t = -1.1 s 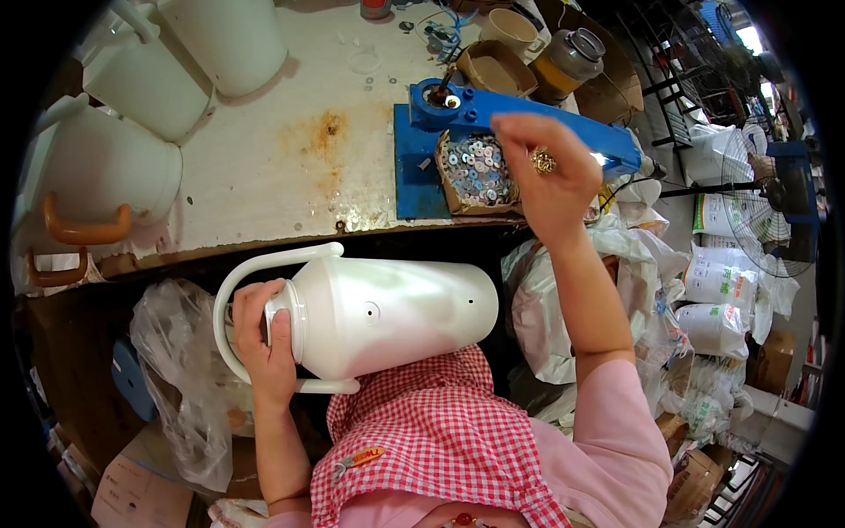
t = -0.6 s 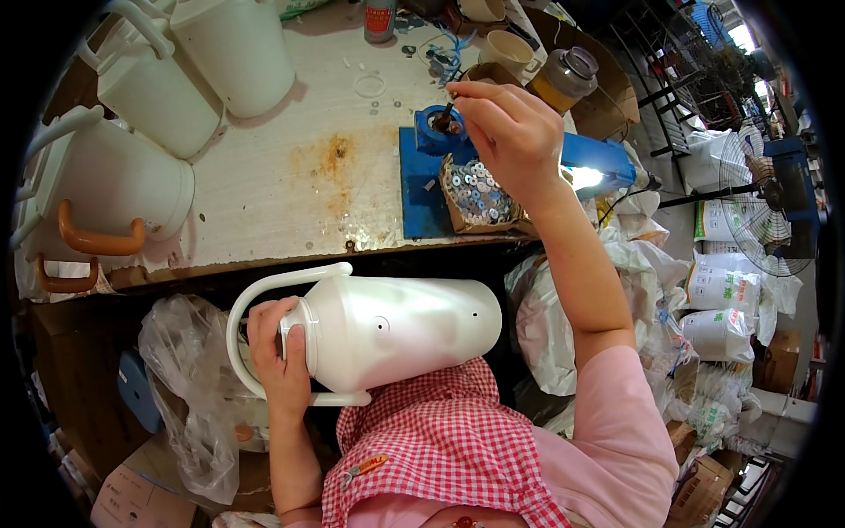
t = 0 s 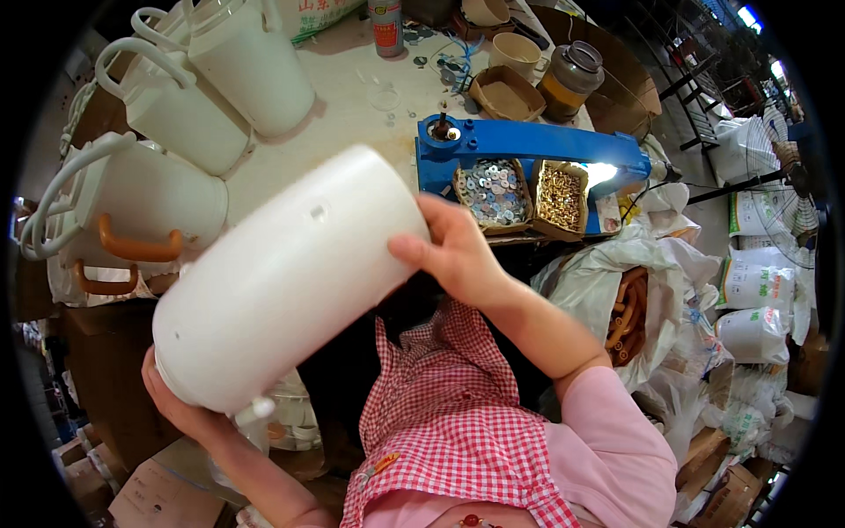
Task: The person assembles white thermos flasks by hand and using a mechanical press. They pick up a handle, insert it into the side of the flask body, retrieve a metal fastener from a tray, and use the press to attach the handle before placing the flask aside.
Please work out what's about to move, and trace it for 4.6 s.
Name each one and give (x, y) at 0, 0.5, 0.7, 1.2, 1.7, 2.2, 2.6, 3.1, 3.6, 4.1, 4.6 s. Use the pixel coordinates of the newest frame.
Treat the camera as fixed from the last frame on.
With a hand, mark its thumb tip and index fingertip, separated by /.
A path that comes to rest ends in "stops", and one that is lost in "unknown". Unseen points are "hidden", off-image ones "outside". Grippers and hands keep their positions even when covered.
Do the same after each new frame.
white thermos flask body with white carry loop: (288, 280) (441, 138) (486, 142) (490, 145) (512, 144) (490, 144) (491, 143) (510, 151) (526, 160) (506, 160) (519, 154)
orange plastic side handle: hidden hidden hidden hidden hidden (616, 291) (648, 306) (641, 317) (555, 360) hidden hidden
left hand: (156, 360)/(160, 337) (263, 128)/(285, 117) (330, 132)/(346, 122) (346, 132)/(361, 124) (414, 103)/(415, 76) (411, 98)/(411, 75) (412, 96)/(412, 76) (429, 104)/(429, 82) (458, 103)/(452, 78) (485, 124)/(461, 95) (490, 126)/(475, 87)
right hand: (395, 241)/(387, 214) (566, 141)/(571, 120) (604, 160)/(606, 137) (607, 165)/(608, 143) (584, 166)/(589, 156) (626, 289)/(629, 273) (643, 302)/(649, 297) (654, 312)/(661, 305) (556, 341)/(559, 327) (541, 338)/(538, 314) (519, 349)/(519, 328)

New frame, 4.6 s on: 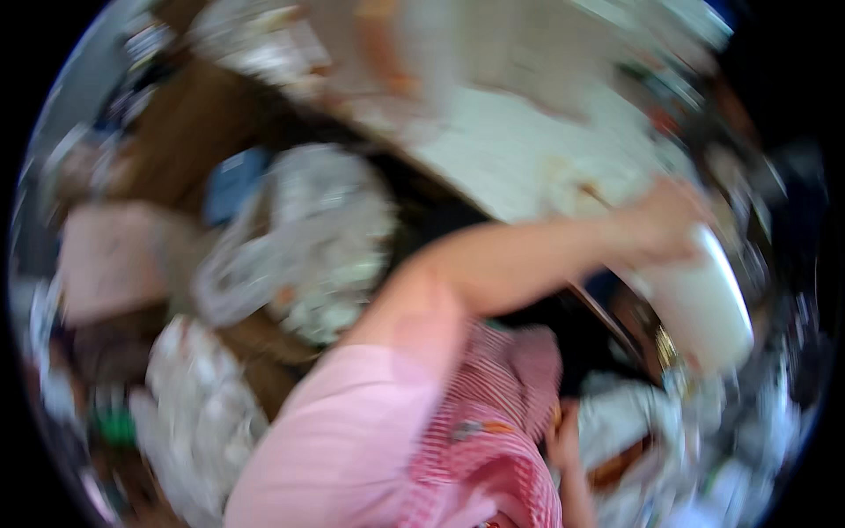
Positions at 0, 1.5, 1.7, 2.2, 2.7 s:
orange plastic side handle: hidden (732, 310) (732, 307) (718, 240) (717, 241)
right hand: (551, 416)/(563, 401) (729, 226)/(728, 247) (723, 227)/(726, 249) (703, 237)/(723, 235) (699, 240)/(721, 240)

